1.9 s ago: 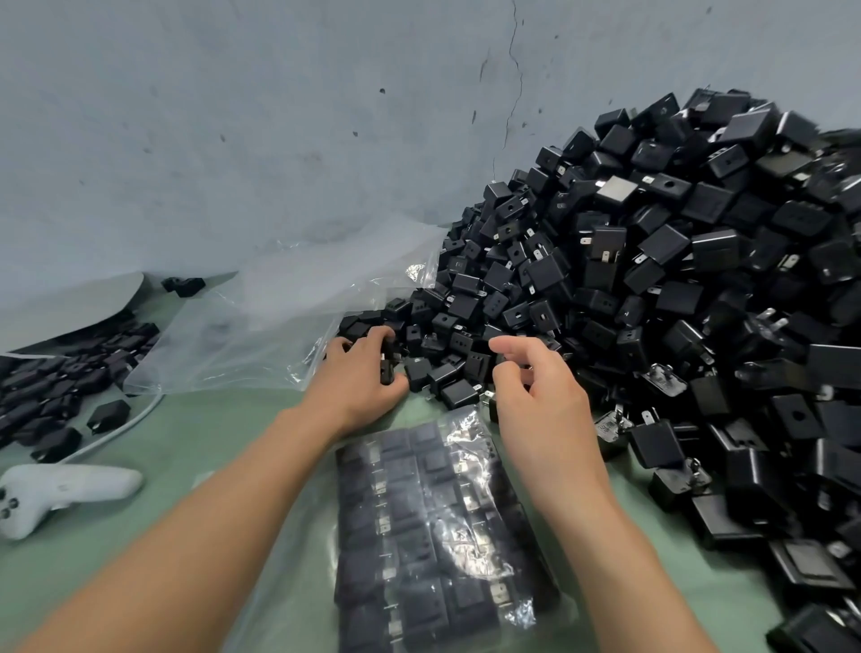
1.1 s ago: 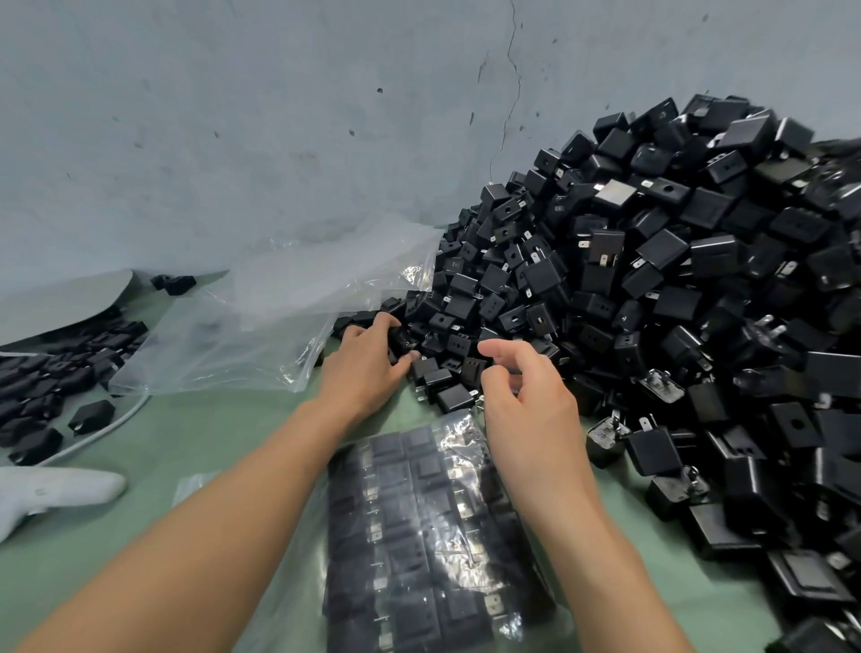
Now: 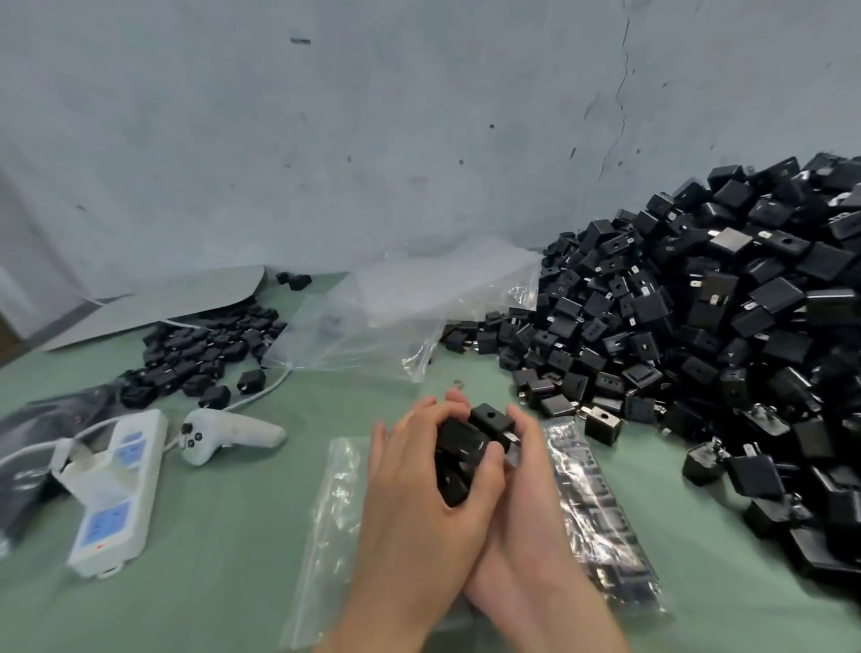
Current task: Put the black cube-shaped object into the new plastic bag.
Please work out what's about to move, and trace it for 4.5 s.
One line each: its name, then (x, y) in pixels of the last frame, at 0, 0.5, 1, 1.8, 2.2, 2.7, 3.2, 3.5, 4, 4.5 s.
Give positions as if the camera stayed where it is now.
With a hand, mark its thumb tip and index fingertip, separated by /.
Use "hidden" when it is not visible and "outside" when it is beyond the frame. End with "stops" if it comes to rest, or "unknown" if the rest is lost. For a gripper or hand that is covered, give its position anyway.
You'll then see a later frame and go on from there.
clear zip bag of black chargers: (572, 518) (572, 518) (572, 518) (572, 518) (572, 518) (572, 518) (456, 539) (459, 536) (441, 534) (443, 527)
handful of black cube chargers: (474, 447) (430, 482) (495, 441) (510, 438) (566, 427) (646, 412) (508, 465) (632, 440) (524, 437) (524, 441)
black cube charger: hidden (299, 400) (295, 490) (340, 506) (340, 506) (340, 506) (373, 497) (381, 493) (416, 464) (436, 445)
black cube charger: hidden hidden (475, 453) (486, 460) (526, 449) (520, 453) hidden hidden hidden hidden
left hand: (503, 454)/(479, 412) (333, 383)/(323, 365) (300, 505)/(293, 473) (292, 490)/(293, 461) (298, 465)/(306, 442) (310, 484)/(311, 460) (351, 490)/(350, 478) (344, 496)/(349, 494) (361, 458)/(393, 466) (381, 443)/(403, 435)
right hand: (504, 406)/(442, 404) (455, 445)/(423, 422) (516, 405)/(490, 378) (534, 401)/(497, 379) (605, 404)/(577, 370) (672, 396)/(657, 361) (515, 421)/(478, 406) (635, 413)/(610, 390) (532, 403)/(511, 382) (532, 407)/(506, 388)

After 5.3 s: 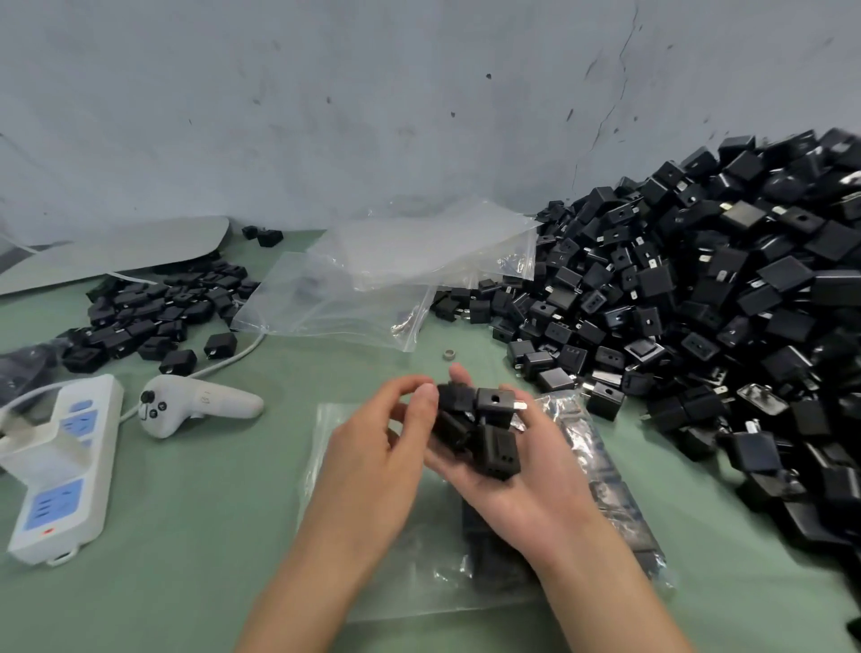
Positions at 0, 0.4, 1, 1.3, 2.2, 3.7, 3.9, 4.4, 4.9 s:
clear zip bag of black chargers: (468, 532) (468, 532) (468, 532) (468, 532) (446, 521) (441, 524) (441, 524) (441, 524) (449, 509)
handful of black cube chargers: (478, 425) (464, 449) (534, 424) (534, 425) (533, 430) (478, 444) (510, 439) (543, 432) (534, 434)
black cube charger: hidden (438, 424) (302, 458) (334, 480) (407, 467) hidden (431, 449) stops
black cube charger: hidden hidden (506, 413) (508, 415) (506, 419) (410, 423) (293, 426) (348, 488) (386, 485)
black cube charger: hidden hidden (540, 438) (541, 439) (539, 444) (469, 463) (502, 455) (536, 448) (526, 450)
left hand: (430, 385)/(444, 386) (439, 415)/(434, 394) (308, 464)/(305, 453) (315, 460)/(327, 464) (371, 438)/(389, 456) (406, 423)/(404, 405) (281, 421)/(283, 395) (302, 453)/(333, 460) (375, 475)/(389, 463)
right hand: (483, 388)/(440, 372) (462, 405)/(421, 386) (548, 384)/(520, 366) (549, 387)/(521, 371) (547, 389)/(516, 374) (468, 399)/(468, 408) (502, 396)/(495, 394) (540, 392)/(530, 377) (539, 392)/(524, 384)

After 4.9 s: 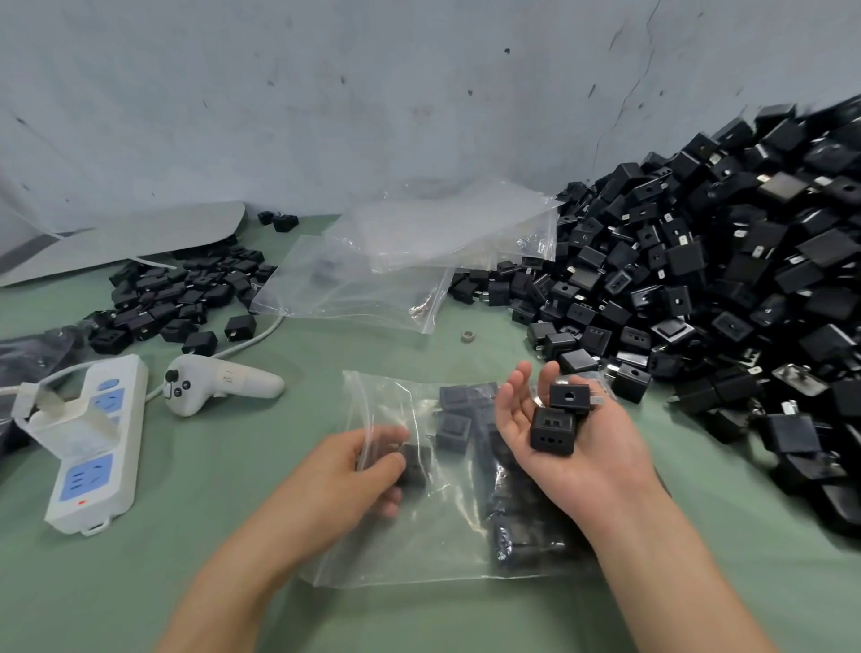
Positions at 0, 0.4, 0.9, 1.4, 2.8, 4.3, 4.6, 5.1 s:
clear zip bag of black chargers: (478, 485) (484, 477) (482, 482) (480, 516) (482, 485) (498, 493) (494, 498) (474, 538)
handful of black cube chargers: (560, 415) (559, 419) (559, 419) (516, 408) (562, 403) (562, 406) (563, 402) (492, 383)
black cube charger: (409, 464) (458, 450) (453, 462) hidden (461, 456) stops
black cube charger: (552, 431) (551, 434) (549, 435) (508, 453) (417, 492) (474, 491) (465, 491) (458, 503)
left hand: (398, 454)/(412, 443) (421, 452)/(417, 441) (398, 431)/(405, 433) (503, 426)/(510, 422) (400, 474)/(406, 446) (437, 466)/(432, 458) (406, 463)/(406, 466) (338, 416)/(346, 413)
right hand: (564, 373)/(551, 363) (562, 375)/(550, 368) (561, 374)/(549, 367) (509, 362)/(506, 398) (555, 375)/(553, 388) (555, 378)/(554, 391) (561, 374)/(550, 387) (487, 361)/(465, 360)

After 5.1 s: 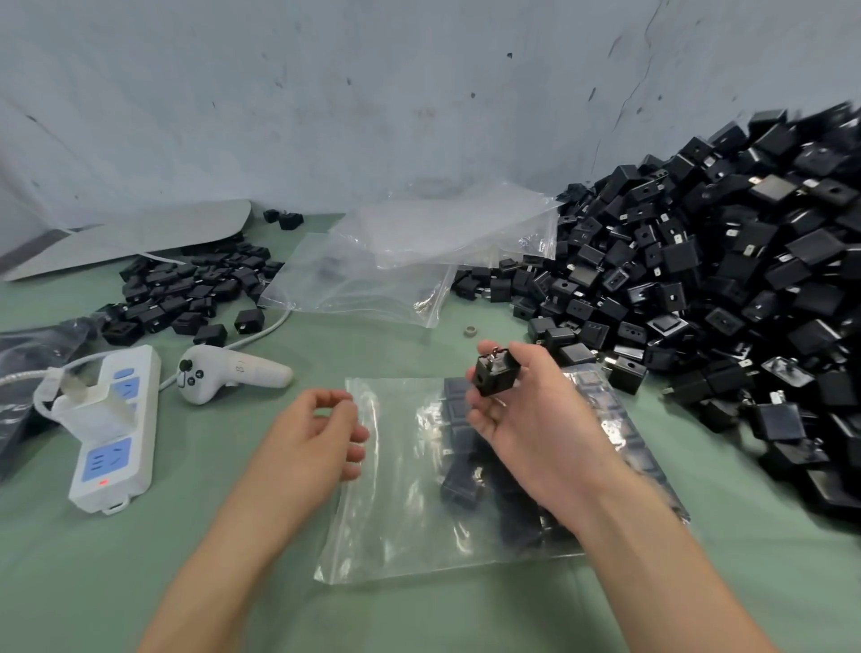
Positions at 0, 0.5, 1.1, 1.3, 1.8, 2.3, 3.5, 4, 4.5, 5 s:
clear zip bag of black chargers: (484, 478) (484, 478) (499, 468) (498, 473) (485, 481) (500, 474) (509, 469) (489, 467) (510, 480) (510, 480)
handful of black cube chargers: (495, 372) (435, 408) (303, 468) (345, 489) (369, 519) (436, 535) (485, 534) (486, 538) (486, 538) hidden
left hand: (348, 403)/(355, 400) (440, 423)/(447, 387) (313, 459)/(305, 455) (351, 488)/(353, 476) (362, 465)/(339, 415) (388, 484)/(379, 501) (430, 506)/(406, 511) (340, 446)/(337, 459) (452, 366)/(456, 351) (636, 366)/(592, 312)
right hand: (491, 350)/(469, 350) (439, 386)/(422, 373) (362, 467)/(362, 417) (364, 466)/(361, 426) (468, 407)/(429, 380) (465, 493)/(443, 434) (518, 416)/(489, 393) (502, 408)/(505, 367) (540, 367)/(540, 328) (730, 347)/(725, 320)

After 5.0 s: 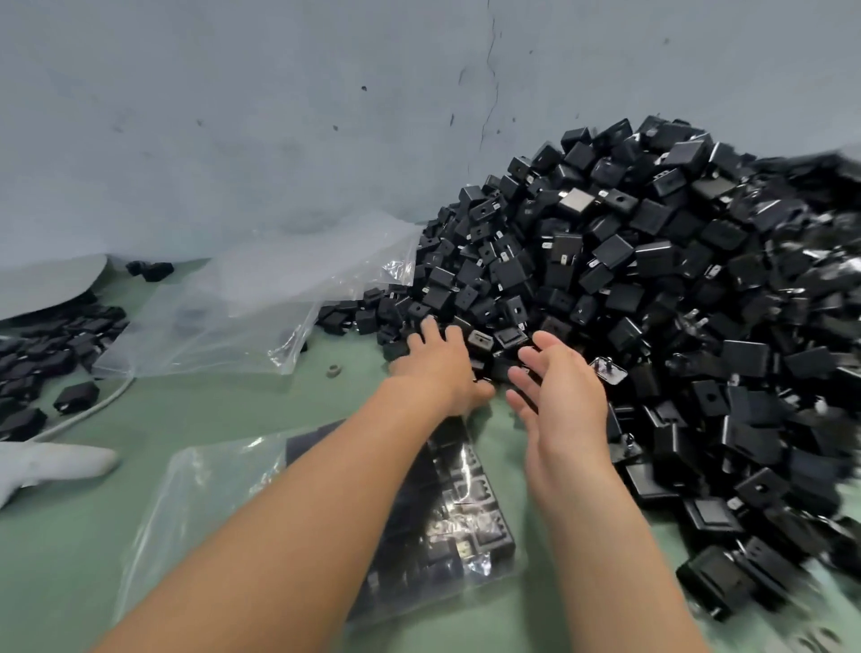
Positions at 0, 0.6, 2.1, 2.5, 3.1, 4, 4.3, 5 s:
handful of black cube chargers: hidden (447, 347) (289, 443) (305, 424) (379, 416) (414, 422) (412, 430) (395, 408)
black cube charger: hidden hidden hidden hidden hidden (80, 519) (110, 549) (179, 501)
black cube charger: hidden hidden hidden hidden (332, 415) (372, 420) (373, 428) (361, 409)
left hand: (490, 383)/(449, 333) (464, 368)/(449, 339) (248, 386)/(282, 385) (348, 422)/(306, 352) (233, 405)/(234, 367) (100, 473)/(101, 484) (133, 534)/(117, 508) (170, 488)/(177, 489)
right hand: (544, 358)/(532, 333) (546, 361)/(538, 345) (347, 398)/(327, 385) unknown

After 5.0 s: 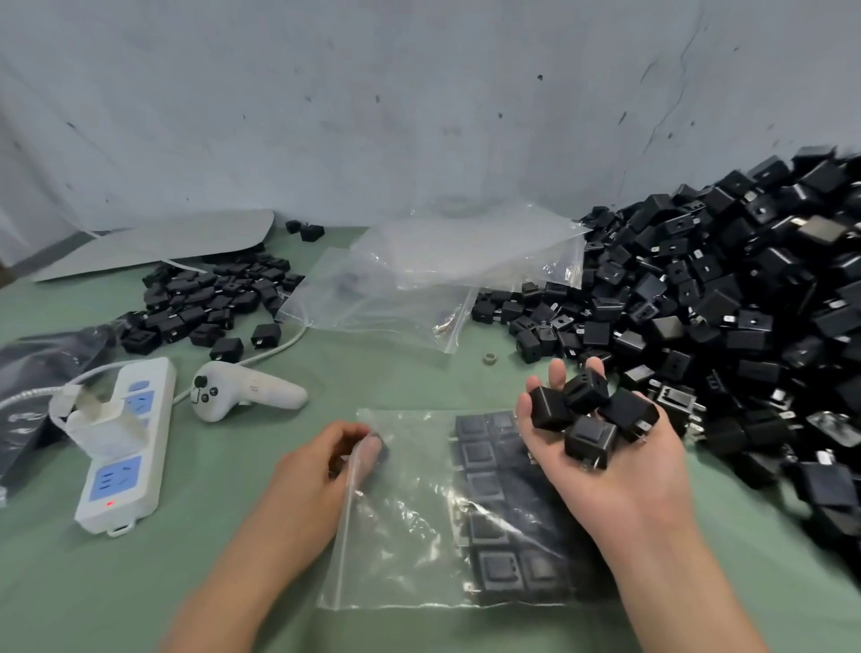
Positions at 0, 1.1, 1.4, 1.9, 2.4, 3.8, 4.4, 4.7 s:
handful of black cube chargers: (591, 415) (584, 419) (591, 420) (583, 421) (581, 420) (563, 429) (571, 429) (570, 435)
black cube charger: (366, 451) (381, 484) (386, 481) (388, 454) (431, 435) stops
black cube charger: (552, 408) (543, 413) (549, 413) (542, 416) (540, 415) (313, 439) (350, 481) (377, 483)
left hand: (377, 440)/(380, 442) (372, 456)/(367, 412) (381, 489)/(376, 423) (338, 426)/(338, 411) (382, 425)/(386, 402) (342, 434)/(326, 411) (308, 481)/(334, 444) (332, 467)/(344, 440)
right hand: (612, 388)/(595, 357) (605, 391)/(586, 365) (610, 392)/(592, 363) (606, 394)/(585, 366) (604, 391)/(581, 364) (572, 400)/(551, 370) (590, 400)/(561, 375) (581, 405)/(558, 376)

